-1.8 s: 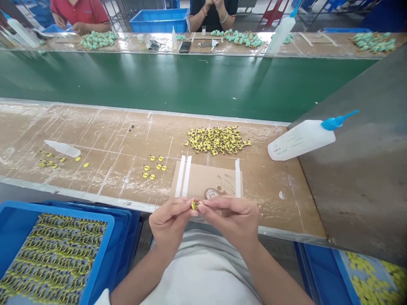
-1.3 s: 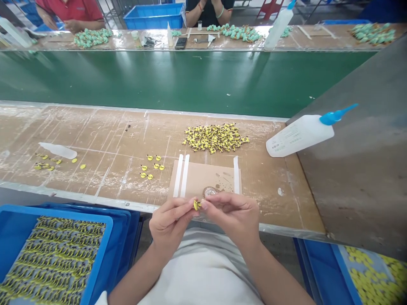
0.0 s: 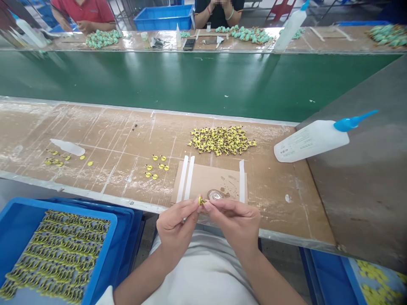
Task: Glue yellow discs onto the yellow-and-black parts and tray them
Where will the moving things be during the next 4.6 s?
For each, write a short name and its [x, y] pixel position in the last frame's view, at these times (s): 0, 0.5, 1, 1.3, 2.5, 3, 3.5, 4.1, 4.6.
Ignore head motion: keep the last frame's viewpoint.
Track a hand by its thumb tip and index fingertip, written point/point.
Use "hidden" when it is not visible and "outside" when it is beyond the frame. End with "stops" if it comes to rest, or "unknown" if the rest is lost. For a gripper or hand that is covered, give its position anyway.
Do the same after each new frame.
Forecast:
yellow-and-black part with disc: [201, 202] [197, 206] [196, 209] [167, 209] outside outside hidden hidden hidden
pair of yellow-and-black parts with discs: [151, 175] [151, 175] [151, 175] [151, 175] [151, 175] [151, 175] [151, 175] [146, 171] [103, 225]
left hand: [198, 213]/[201, 204] [193, 213]/[196, 203] [193, 217]/[196, 208] [164, 218]/[162, 208] outside outside outside [48, 271]/[45, 262] [79, 252]/[78, 232]
right hand: [206, 206]/[210, 204] [201, 208]/[206, 204] [201, 209]/[205, 204] [179, 202]/[178, 195] unknown

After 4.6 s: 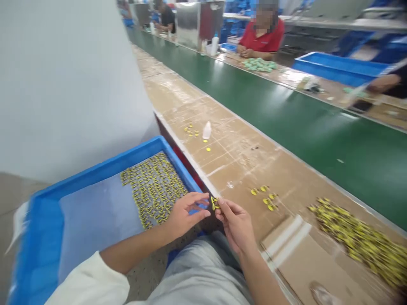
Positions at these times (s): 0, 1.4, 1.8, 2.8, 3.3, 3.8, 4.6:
pair of yellow-and-black parts with discs: [214, 203] hidden [122, 195] [123, 191] hidden hidden hidden
pair of yellow-and-black parts with discs: [268, 204] [268, 204] [268, 204] [268, 204] [268, 204] [267, 200] [173, 214]
right hand: [220, 201]/[217, 200] [168, 219]/[167, 215] [169, 219]/[167, 216] [169, 220]/[165, 218] [263, 211]/[263, 206] [271, 201]/[271, 198] [173, 215]/[173, 213]

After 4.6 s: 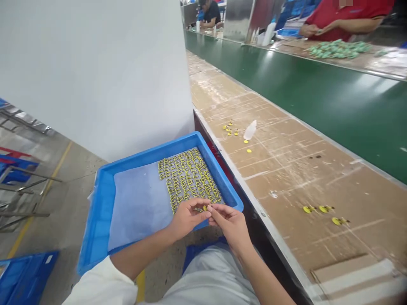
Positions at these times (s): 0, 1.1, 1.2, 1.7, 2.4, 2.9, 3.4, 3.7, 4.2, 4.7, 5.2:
pair of yellow-and-black parts with discs: [206, 208] [159, 185] [159, 184] [159, 187] [161, 186] [161, 183] [159, 187] [162, 185] [163, 183] [161, 182] hidden
left hand: [211, 214]/[211, 201] [159, 181]/[157, 179] [159, 182]/[157, 179] [158, 189]/[157, 185] [162, 186]/[160, 184] [162, 183]/[161, 182] [161, 188]/[160, 185] [163, 185]/[162, 183] [165, 183]/[163, 180] stops
right hand: [209, 208]/[207, 207] [194, 206]/[189, 202] [194, 207]/[189, 202] [193, 208]/[188, 205] [193, 210]/[188, 207] stops

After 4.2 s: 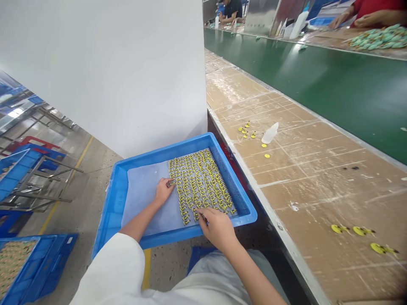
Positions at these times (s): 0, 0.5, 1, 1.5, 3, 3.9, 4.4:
yellow-and-black part with disc: [378, 248] [378, 248] [378, 248] [378, 248] [167, 189] [168, 188] hidden
pair of yellow-and-black parts with discs: [348, 230] [348, 230] [348, 230] [348, 230] [355, 227] [234, 207] [186, 199]
left hand: [174, 183]/[172, 180] [173, 182]/[171, 179] [173, 181]/[171, 180] [208, 183]/[208, 179] [171, 188]/[170, 185] [175, 186]/[173, 184] [186, 202]/[189, 195]
right hand: [202, 215]/[197, 212] [201, 215]/[197, 212] [201, 216]/[195, 212] [388, 251]/outside [363, 225]/[370, 225] unknown

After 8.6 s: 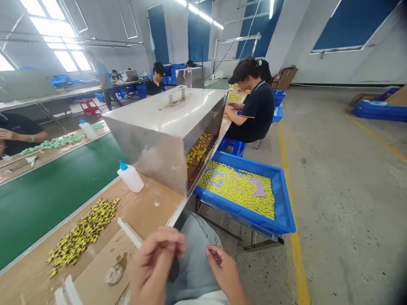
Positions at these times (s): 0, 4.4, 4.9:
left hand: [166, 252]/[171, 243] [187, 164]/[181, 164] [194, 151]/[189, 154]

